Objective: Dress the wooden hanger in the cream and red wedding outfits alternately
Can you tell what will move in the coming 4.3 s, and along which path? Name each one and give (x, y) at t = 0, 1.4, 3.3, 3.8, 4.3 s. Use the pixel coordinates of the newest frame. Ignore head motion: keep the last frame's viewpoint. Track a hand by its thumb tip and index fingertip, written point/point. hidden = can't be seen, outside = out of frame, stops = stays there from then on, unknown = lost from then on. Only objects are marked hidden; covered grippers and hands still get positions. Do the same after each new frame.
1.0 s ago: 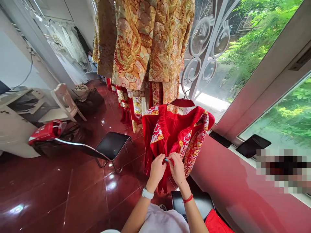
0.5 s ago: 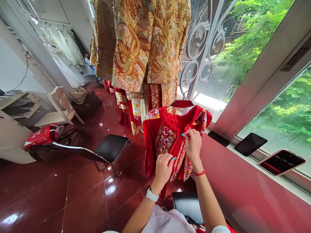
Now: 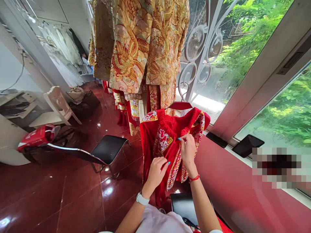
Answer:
red embroidered pleated skirt: (171, 145) (177, 140) (172, 144) stops
left hand: (168, 163)/(169, 167) (151, 117)/(153, 113) (173, 175)/(175, 180) (150, 104)/(149, 108) (166, 110)/(166, 111)
right hand: (187, 135)/(185, 139) (210, 116)/(208, 112) (172, 116)/(174, 118) (171, 125)/(177, 127) (172, 125)/(177, 127)

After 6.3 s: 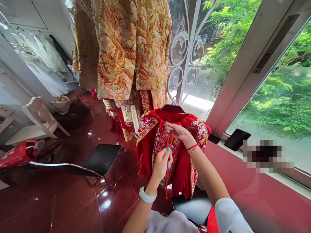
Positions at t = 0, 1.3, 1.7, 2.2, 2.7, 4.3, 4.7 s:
red embroidered pleated skirt: (171, 148) (170, 142) (172, 148) (170, 148) (168, 143) (169, 140) (168, 139)
left hand: (172, 149)/(171, 158) (171, 133)/(167, 139) (170, 134)/(167, 141) (173, 133)/(169, 141) (169, 133)/(168, 141) (167, 147)/(165, 155) (154, 158)/(158, 154)

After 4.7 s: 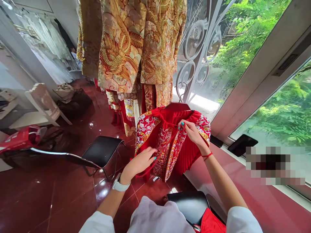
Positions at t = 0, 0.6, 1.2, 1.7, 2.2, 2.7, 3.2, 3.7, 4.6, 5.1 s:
red embroidered pleated skirt: (171, 140) (173, 146) (174, 144) (173, 142) (171, 143) (174, 144) (174, 142) (167, 143) stops
left hand: (154, 157)/(159, 154) (179, 118)/(182, 121) (106, 135)/(94, 128) (82, 131)/(77, 127) (136, 148)/(138, 143) (170, 127)/(169, 125) (150, 117)/(148, 107) unknown
right hand: (181, 123)/(181, 130) (183, 128)/(178, 131) (199, 131)/(194, 135) (206, 120)/(202, 122) (198, 126)/(194, 127) (199, 132)/(193, 132) (202, 133)/(204, 122) (207, 123)/(203, 122) (208, 129)/(200, 124) (200, 131)/(202, 120)

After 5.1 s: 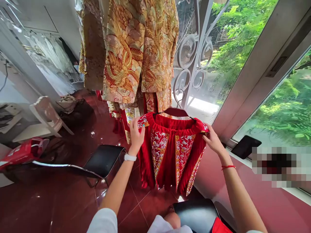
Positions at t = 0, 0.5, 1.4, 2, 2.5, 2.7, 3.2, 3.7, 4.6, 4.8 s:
red embroidered pleated skirt: (170, 151) (169, 147) (169, 152) (172, 152) (169, 147) (166, 146) (168, 147) (170, 149) (171, 146) (173, 149)
left hand: (142, 127)/(143, 121) (178, 145)/(181, 149) (177, 164)/(180, 165) (175, 138)/(173, 142) (156, 154)/(157, 156) (141, 159)/(141, 165) (181, 174)/(183, 186) (177, 181)/(178, 194) (187, 179)/(189, 192) (181, 164)/(181, 168)
right hand: (201, 135)/(202, 124) (189, 160)/(184, 156) (173, 135)/(171, 140) (178, 143)/(175, 151) (189, 139)/(189, 148) (188, 140)/(187, 147) (177, 148)/(176, 153) (175, 122)/(174, 127) (171, 125)/(176, 129) (173, 126)/(179, 129)

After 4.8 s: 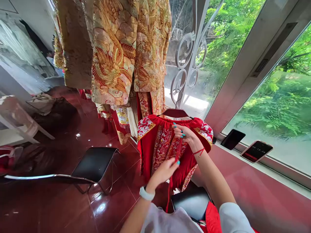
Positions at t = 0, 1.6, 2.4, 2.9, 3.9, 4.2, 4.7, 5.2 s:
left hand: (181, 162)/(180, 165) (181, 135)/(179, 138) (180, 135)/(175, 142) (182, 137)/(176, 148) (170, 131)/(175, 130) (176, 126)/(181, 131) (172, 117)/(178, 114) unknown
right hand: (171, 125)/(176, 128) (174, 130)/(174, 133) (178, 132)/(170, 131) (172, 131)/(170, 130) (179, 128)/(177, 132) (180, 129)/(176, 132) (183, 130)/(177, 131) (187, 131)/(183, 136)

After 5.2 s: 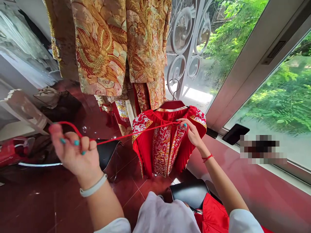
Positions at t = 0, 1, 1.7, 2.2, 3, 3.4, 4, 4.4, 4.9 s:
right hand: (184, 125)/(180, 130) (184, 122)/(181, 124) (185, 124)/(181, 124) (189, 123)/(185, 124) (180, 113)/(178, 116) (170, 122)/(170, 126) (178, 118)/(173, 121) (184, 116)/(180, 122) (194, 118)/(189, 126)

